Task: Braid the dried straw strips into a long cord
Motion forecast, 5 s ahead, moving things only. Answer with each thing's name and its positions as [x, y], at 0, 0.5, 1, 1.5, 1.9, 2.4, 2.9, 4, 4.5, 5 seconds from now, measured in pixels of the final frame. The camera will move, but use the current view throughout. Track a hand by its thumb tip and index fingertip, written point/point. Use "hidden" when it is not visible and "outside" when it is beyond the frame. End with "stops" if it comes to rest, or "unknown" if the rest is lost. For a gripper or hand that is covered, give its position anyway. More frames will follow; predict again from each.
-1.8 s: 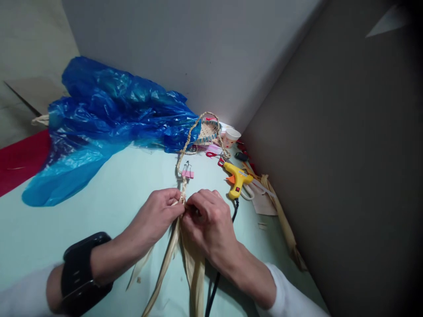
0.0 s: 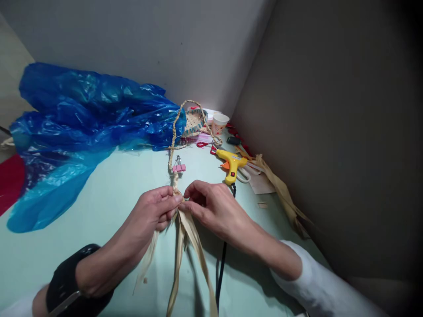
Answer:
left hand: [187, 194]/[180, 204] [185, 192]/[184, 197] [188, 193]/[184, 196] [185, 192]/[185, 195] [184, 192]/[182, 199] [185, 191]/[179, 200] [186, 191]/[182, 198] [184, 199]/[182, 204] [187, 199]/[182, 202] [191, 200]/[186, 204]
right hand: [185, 201]/[188, 202] [202, 199]/[201, 203] [192, 206]/[193, 217] [192, 206]/[192, 212] [186, 201]/[184, 212] [185, 201]/[182, 209] [186, 201]/[186, 215] [191, 208]/[190, 216] [188, 204]/[189, 214] [198, 208]/[193, 210]

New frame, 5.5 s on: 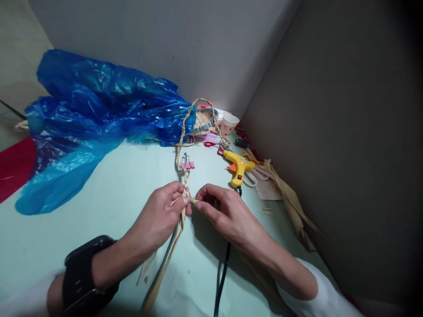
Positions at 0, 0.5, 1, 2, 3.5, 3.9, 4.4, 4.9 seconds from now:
left hand: [190, 199]/[189, 206] [193, 199]/[185, 205] [194, 201]/[191, 206] [188, 200]/[189, 197] [187, 218]/[188, 229] [184, 235]/[192, 230] [195, 205]/[191, 209] [184, 211]/[183, 217]
right hand: [197, 204]/[197, 210] [203, 207]/[202, 210] [198, 213]/[198, 217] [188, 205]/[190, 198] [188, 204]/[187, 223] [183, 208]/[176, 220] [187, 208]/[175, 220] [187, 208]/[186, 213]

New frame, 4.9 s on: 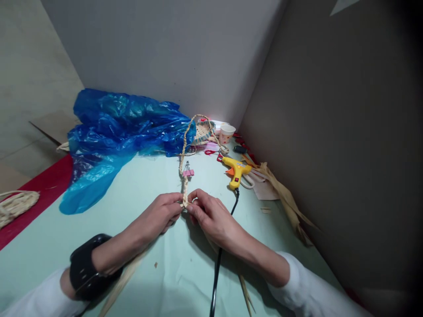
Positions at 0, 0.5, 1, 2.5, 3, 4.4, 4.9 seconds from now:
left hand: [186, 208]/[185, 213] [189, 207]/[179, 215] [184, 216]/[178, 219] [185, 209]/[178, 225] [185, 228]/[187, 231] [190, 210]/[185, 221] [190, 209]/[182, 222]
right hand: [188, 206]/[188, 210] [195, 207]/[189, 210] [193, 222]/[188, 228] [187, 205]/[187, 222] [183, 206]/[185, 223] [190, 218]/[192, 221] [178, 238]/[176, 240]

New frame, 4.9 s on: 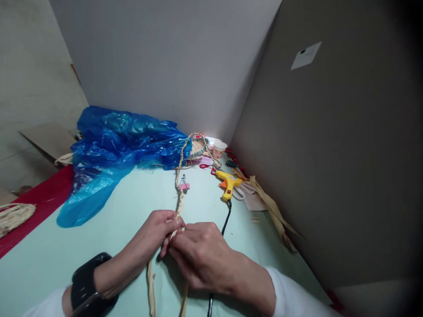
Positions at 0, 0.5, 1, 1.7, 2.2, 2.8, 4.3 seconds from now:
braided straw cord: [180, 198] [177, 193] [175, 187] [175, 181] [180, 175] [187, 167] [182, 175]
pink binder clip: [184, 187] [182, 186] [178, 184] [180, 182] [184, 178] [183, 182] [183, 182]
left hand: [188, 220]/[180, 233] [178, 220]/[176, 228] [160, 213]/[154, 220] [152, 201]/[148, 208] [161, 193]/[157, 199] [177, 189]/[175, 194] [188, 206]/[188, 199]
right hand: [177, 247]/[174, 250] [180, 180]/[184, 188] [178, 177]/[180, 179] [183, 177]/[186, 178] [186, 170]/[196, 177] [187, 168]/[185, 172] [183, 201]/[180, 206]

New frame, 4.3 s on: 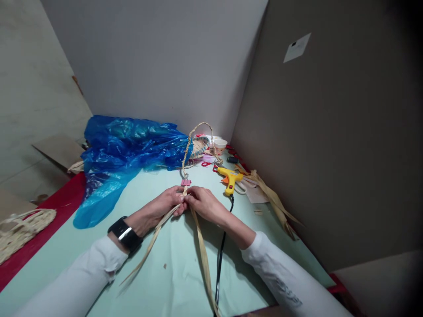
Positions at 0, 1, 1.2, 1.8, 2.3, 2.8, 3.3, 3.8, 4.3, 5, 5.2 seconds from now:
braided straw cord: [184, 173] [179, 173] [178, 169] [180, 165] [179, 165] [205, 164] [192, 136] [193, 122] [204, 100] [190, 136] [191, 148]
left hand: [191, 202]/[191, 196] [179, 195]/[181, 193] [174, 191]/[176, 190] [177, 185]/[179, 183] [196, 188]/[193, 195] [200, 203]/[199, 209] [192, 189]/[193, 195] [185, 179]/[184, 185] [186, 183]/[182, 188] [182, 183]/[181, 187] [181, 182]/[184, 185]
right hand: [187, 198]/[184, 203] [194, 179]/[193, 178] [193, 181]/[193, 181] [189, 179]/[190, 182] [184, 158]/[185, 164] unknown

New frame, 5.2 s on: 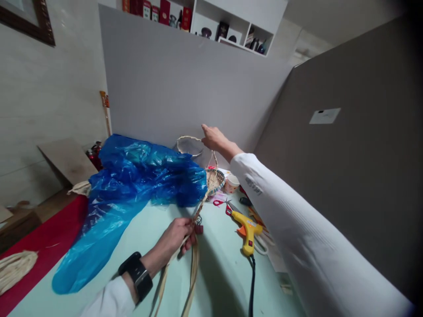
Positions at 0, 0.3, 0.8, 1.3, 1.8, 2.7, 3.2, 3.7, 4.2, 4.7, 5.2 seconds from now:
braided straw cord: [210, 188] [204, 200] [202, 204] stops
left hand: [195, 230]/[197, 233] [195, 231]/[196, 231] [193, 227]/[190, 226] [192, 228]/[189, 226] [191, 232]/[189, 232] [192, 233]/[190, 234] [190, 232]/[189, 232] [192, 231]/[189, 233] [191, 232]/[189, 233] [192, 233]/[194, 233] [193, 233]/[192, 236]
right hand: [204, 139]/[200, 132] [219, 202]/[215, 206] [201, 217]/[197, 217] [200, 224]/[203, 226] [201, 222]/[199, 223] [199, 217]/[198, 219] stops

